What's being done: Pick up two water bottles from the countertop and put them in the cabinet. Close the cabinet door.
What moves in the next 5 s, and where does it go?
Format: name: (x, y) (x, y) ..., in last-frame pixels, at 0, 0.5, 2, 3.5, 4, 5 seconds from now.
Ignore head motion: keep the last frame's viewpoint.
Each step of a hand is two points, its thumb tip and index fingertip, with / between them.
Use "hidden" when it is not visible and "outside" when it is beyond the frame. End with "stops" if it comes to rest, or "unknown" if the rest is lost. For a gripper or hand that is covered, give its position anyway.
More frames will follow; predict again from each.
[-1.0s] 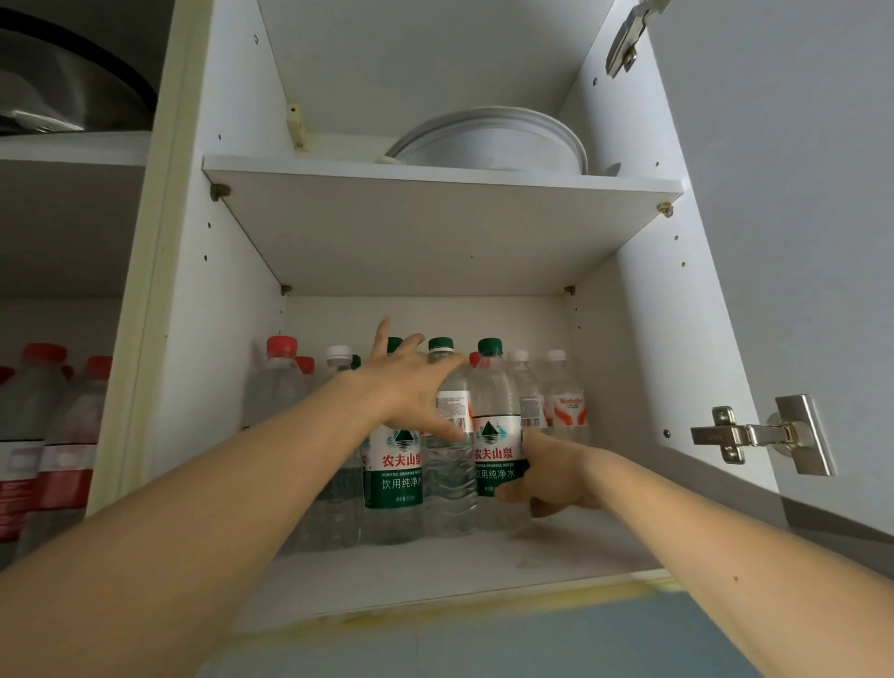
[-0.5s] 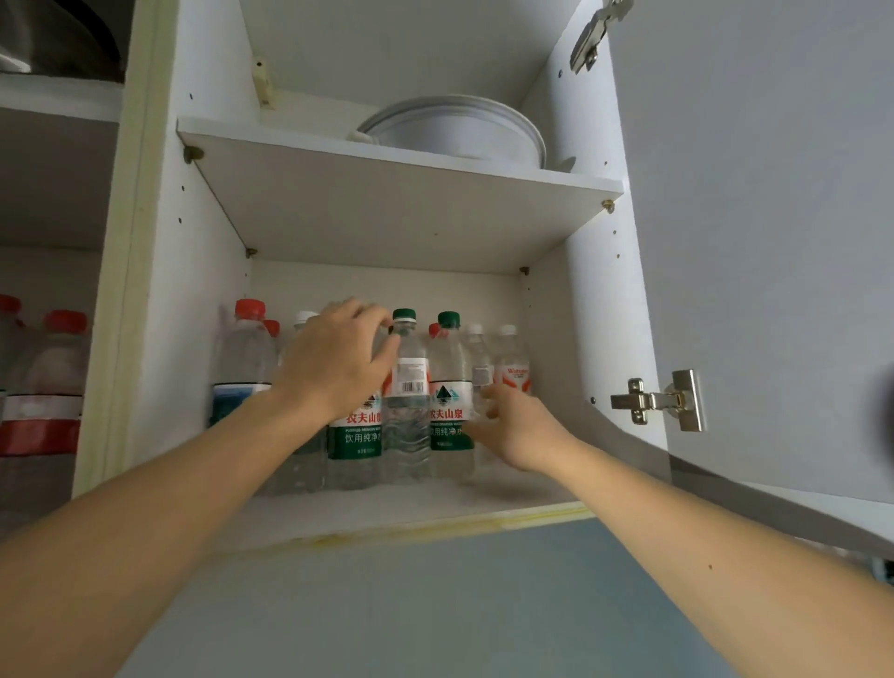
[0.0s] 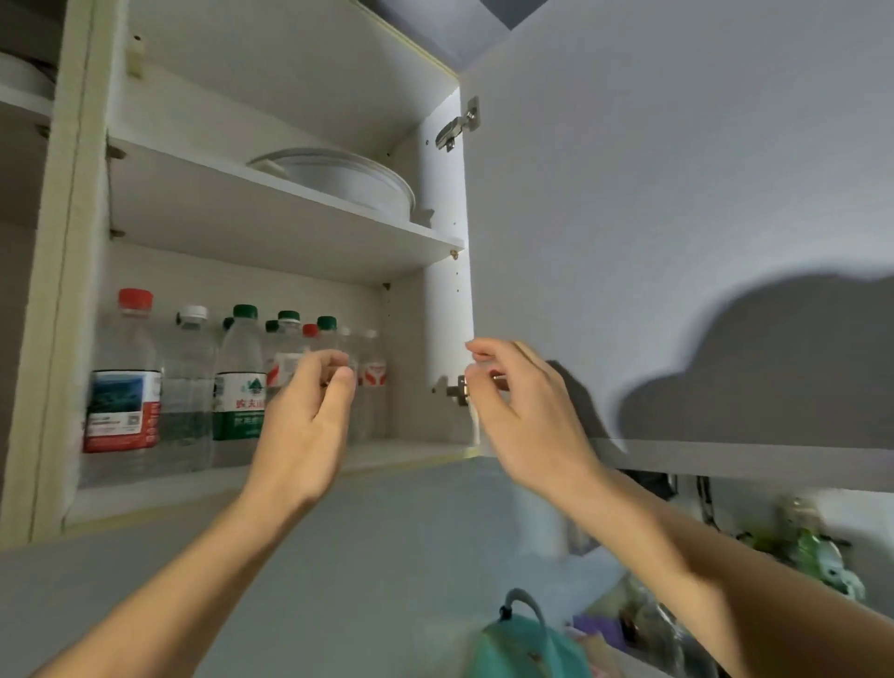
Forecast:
grey cabinet door: (670, 238) (670, 238) (407, 212) (302, 260) (278, 238) (278, 238)
left hand: (343, 367)/(354, 357) (736, 347)/(685, 304) (300, 373)/(246, 168) (156, 397)/(57, 297) unknown
right hand: (473, 365)/(462, 347) outside (347, 510)/(386, 343) (215, 470)/(250, 385) outside unknown

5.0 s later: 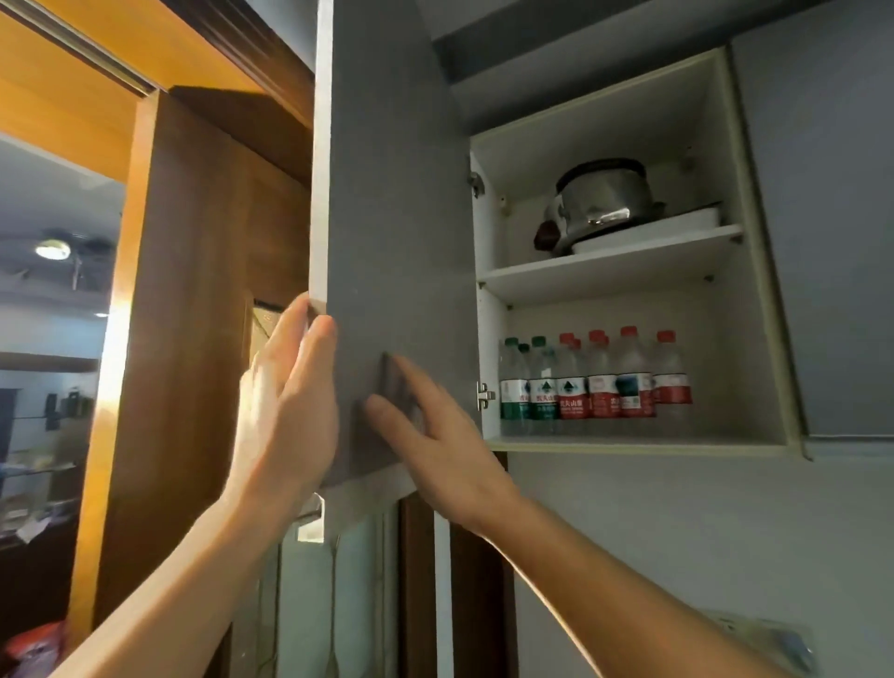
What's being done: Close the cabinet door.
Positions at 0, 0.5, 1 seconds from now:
grey cabinet door: (391, 259) (594, 247) (623, 274)
left hand: (328, 316)/(350, 296) (643, 346)/(611, 284) (711, 391)/(671, 344)
right hand: (374, 401)/(388, 345) (653, 332)/(683, 243) (794, 377)/(817, 306)

